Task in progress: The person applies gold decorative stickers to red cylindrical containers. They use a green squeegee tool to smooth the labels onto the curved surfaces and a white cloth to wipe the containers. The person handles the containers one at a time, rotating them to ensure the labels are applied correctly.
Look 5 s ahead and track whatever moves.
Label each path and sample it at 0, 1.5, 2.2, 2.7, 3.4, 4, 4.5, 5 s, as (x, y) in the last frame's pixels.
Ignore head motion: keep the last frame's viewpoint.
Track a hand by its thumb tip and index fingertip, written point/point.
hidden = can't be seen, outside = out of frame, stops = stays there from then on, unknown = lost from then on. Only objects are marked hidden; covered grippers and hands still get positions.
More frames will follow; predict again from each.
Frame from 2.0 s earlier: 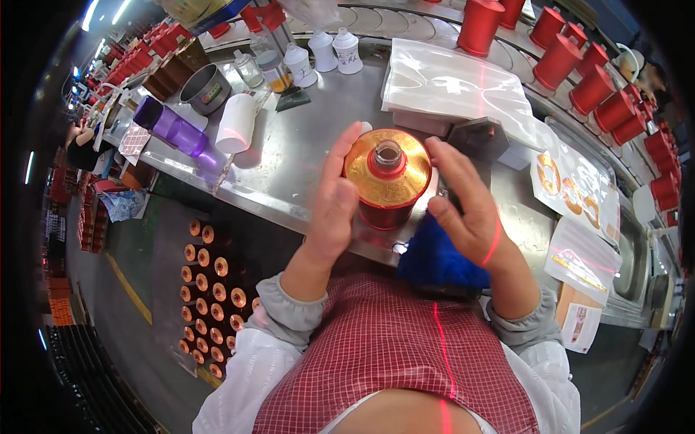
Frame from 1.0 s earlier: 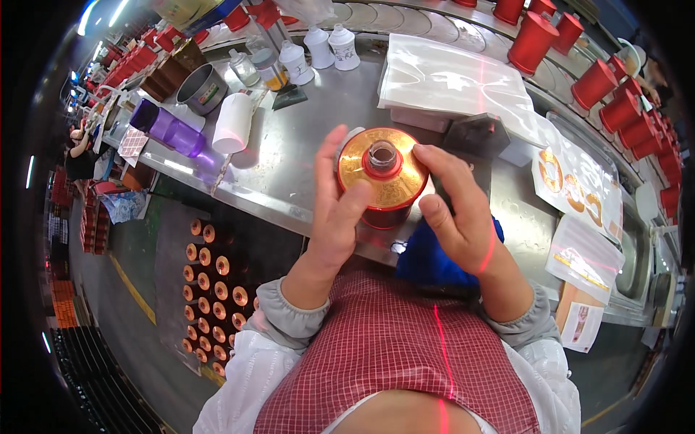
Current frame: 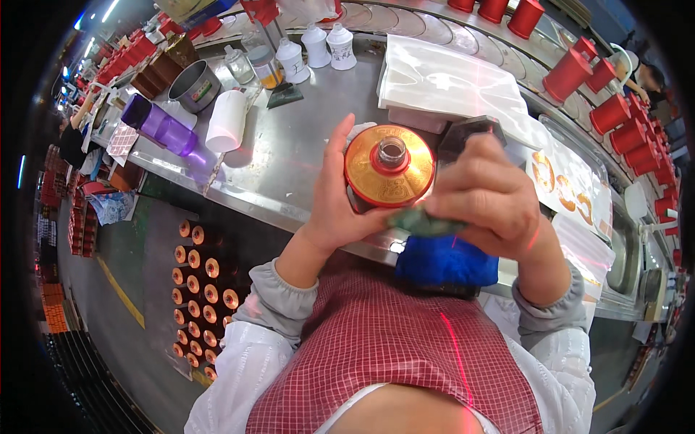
red bottle with gold top: (388, 177) (398, 188) (397, 193) (398, 187) (403, 188) (406, 191) (404, 188) (409, 194)
green squeegee: (426, 222) (426, 127) (409, 137) (435, 110) (421, 122) (425, 130) (435, 106) (421, 137)
left hand: (403, 214)/(345, 122) (416, 235)/(363, 137) (401, 229)/(383, 140) (412, 226)/(375, 141) (399, 227)/(395, 145) (419, 226)/(383, 149) (410, 226)/(392, 146) (402, 224)/(400, 144)
right hand: (445, 229)/(436, 216) (430, 123)/(432, 95) (423, 118)/(424, 94) (423, 120)/(422, 97) (423, 128)/(418, 101) (423, 122)/(425, 97) (425, 116)/(422, 95) (431, 122)/(428, 99)

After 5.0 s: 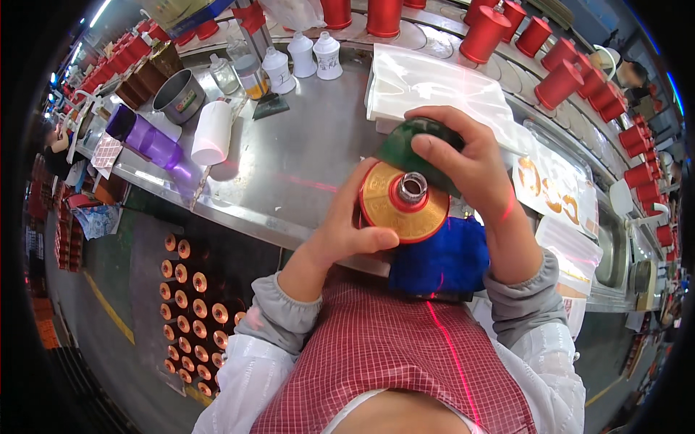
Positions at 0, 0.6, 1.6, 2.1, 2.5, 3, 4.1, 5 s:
red bottle with gold top: (403, 206) (403, 204) (401, 203) (398, 196) (396, 193) (399, 195) (390, 192) (382, 190)
green squeegee: (415, 149) (417, 148) (404, 145) (382, 113) (384, 111) (400, 132) (478, 183) hidden
left hand: (399, 237)/(393, 156) (405, 231)/(384, 158) (399, 217)/(391, 159) (401, 216)/(397, 160) (398, 212)/(395, 157) (395, 210)/(383, 146) (404, 238)/(350, 144) (374, 236)/(345, 169)
right hand: (425, 133)/(421, 110) (425, 136)/(420, 113) (408, 129)/(397, 108) (375, 134)/(362, 117) (379, 124)/(368, 108) (405, 120)/(401, 104) (474, 190)/(471, 157) (395, 240)/(414, 174)

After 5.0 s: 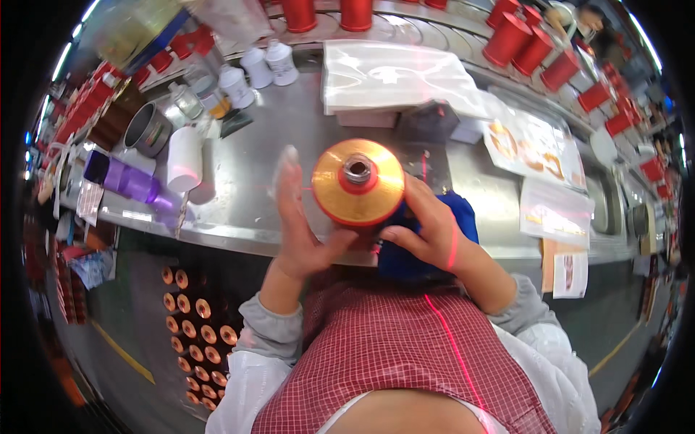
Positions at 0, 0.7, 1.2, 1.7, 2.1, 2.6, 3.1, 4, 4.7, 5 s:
red bottle with gold top: (359, 189) (443, 180) stops
translucent white cover sheet: (397, 79) (397, 79) (397, 84) (390, 69) (388, 70) (403, 87) (432, 86) (587, 174) hidden hidden
left hand: (360, 236)/(318, 174) (442, 136)/(438, 144) (345, 120)/(349, 123) (347, 121)/(352, 117) (349, 116)/(355, 110) (347, 122)/(352, 119) (390, 85)/(402, 71) (581, 210)/(599, 178) (520, 216)/(518, 195) (509, 219)/(508, 203)
right hand: (382, 236)/(391, 167) (472, 167)/(456, 152) (493, 109)/(472, 91) (372, 104)/(367, 102) (360, 115)/(364, 107) (384, 66)/(383, 64) (457, 58)/(460, 61) (615, 202)/(603, 184) (572, 299)/(577, 279) (562, 289)/(566, 277)

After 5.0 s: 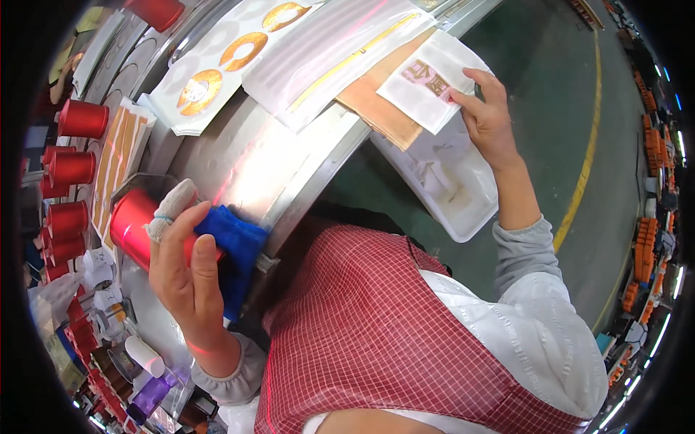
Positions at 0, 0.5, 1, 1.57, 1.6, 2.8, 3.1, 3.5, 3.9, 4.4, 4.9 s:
red bottle with gold top: (147, 230) (147, 230) (147, 230) (147, 230) (147, 230) (143, 254) (157, 246) (146, 251) (158, 244) (154, 245) (137, 247)
gold character sticker: (427, 79) (427, 80) (428, 78) (433, 91) (429, 92) (234, 42) (200, 42) (142, 205) (175, 223) (177, 220) (173, 234)
left hand: (205, 235)/(200, 208) (260, 223)/(255, 196) (397, 167)/(400, 117) (420, 140)/(415, 98) (420, 135)/(415, 96) (226, 278)/(154, 267) (228, 268)/(161, 259) (219, 276)/(152, 254) (151, 238)/(130, 227) (136, 248)/(134, 226) (149, 250)/(134, 234)
right hand: (466, 106)/(453, 92) (455, 107)/(452, 97) (453, 103)/(449, 91) (456, 99)/(456, 100) (450, 98)/(449, 100) (240, 9)/(246, 4) (175, 39)/(182, 28) (104, 215)/(105, 195) (133, 218)/(136, 202) (141, 209)/(140, 173) (161, 247)/(145, 175)

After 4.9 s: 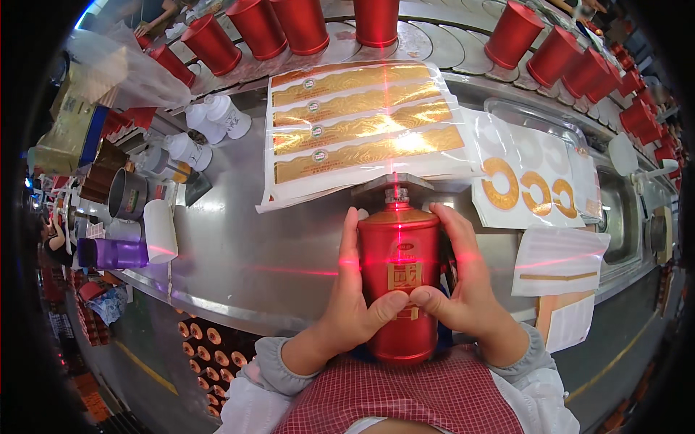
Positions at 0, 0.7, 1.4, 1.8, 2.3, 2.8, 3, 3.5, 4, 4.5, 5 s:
green squeegee: hidden (445, 260) (487, 232) (455, 242) (495, 232) (497, 235) (498, 236) (501, 239) (443, 217) (445, 214) (446, 249)
gold character sticker: (404, 280) (402, 281) (399, 271) (399, 275) (442, 282) (511, 149) (519, 129) (441, 278) (404, 264) stops
left hand: (407, 297)/(350, 210) (403, 293)/(350, 214) (373, 265)/(351, 217) (386, 247)/(380, 225) (413, 347)/(401, 279) (386, 330)/(414, 314) (393, 338)/(414, 315) (394, 331)/(375, 279) (395, 259)/(351, 195) (392, 265)/(352, 197) (367, 249)/(365, 201)
right hand: (410, 299)/(441, 208) (408, 303)/(437, 208) (493, 228)/(484, 185) (468, 237)/(450, 199) (471, 247)/(480, 241) (527, 119)/(529, 118) (523, 117)/(526, 114) (470, 243)/(478, 239) (411, 222)/(425, 212) (408, 216)/(425, 205) (430, 250)/(434, 199)

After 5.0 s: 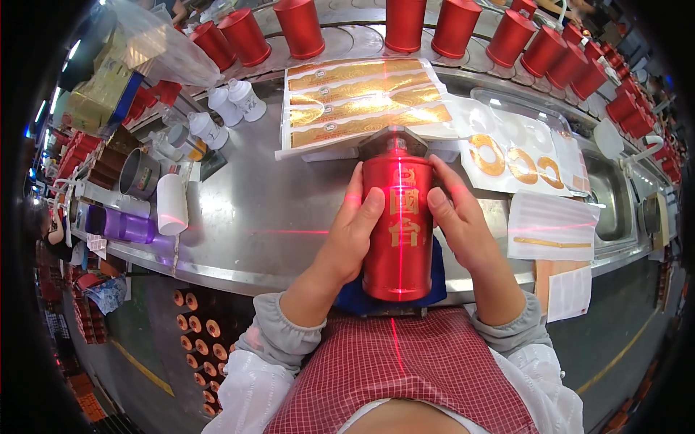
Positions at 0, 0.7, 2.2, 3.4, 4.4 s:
red bottle with gold top: (397, 225) (400, 250) (394, 220) stops
green squeegee: (444, 191) (447, 234) hidden hidden hidden
gold character sticker: (405, 210) (408, 257) (396, 204) (399, 204) (396, 197)
left hand: (376, 191)/(371, 165) (406, 271)/(349, 179) (386, 191)/(384, 158) (396, 211)/(362, 161) (391, 219)/(357, 163)
right hand: (430, 192)/(431, 162) (421, 266)/(442, 179) (400, 199)/(423, 154) (408, 220)/(432, 168) (404, 222)/(429, 165)

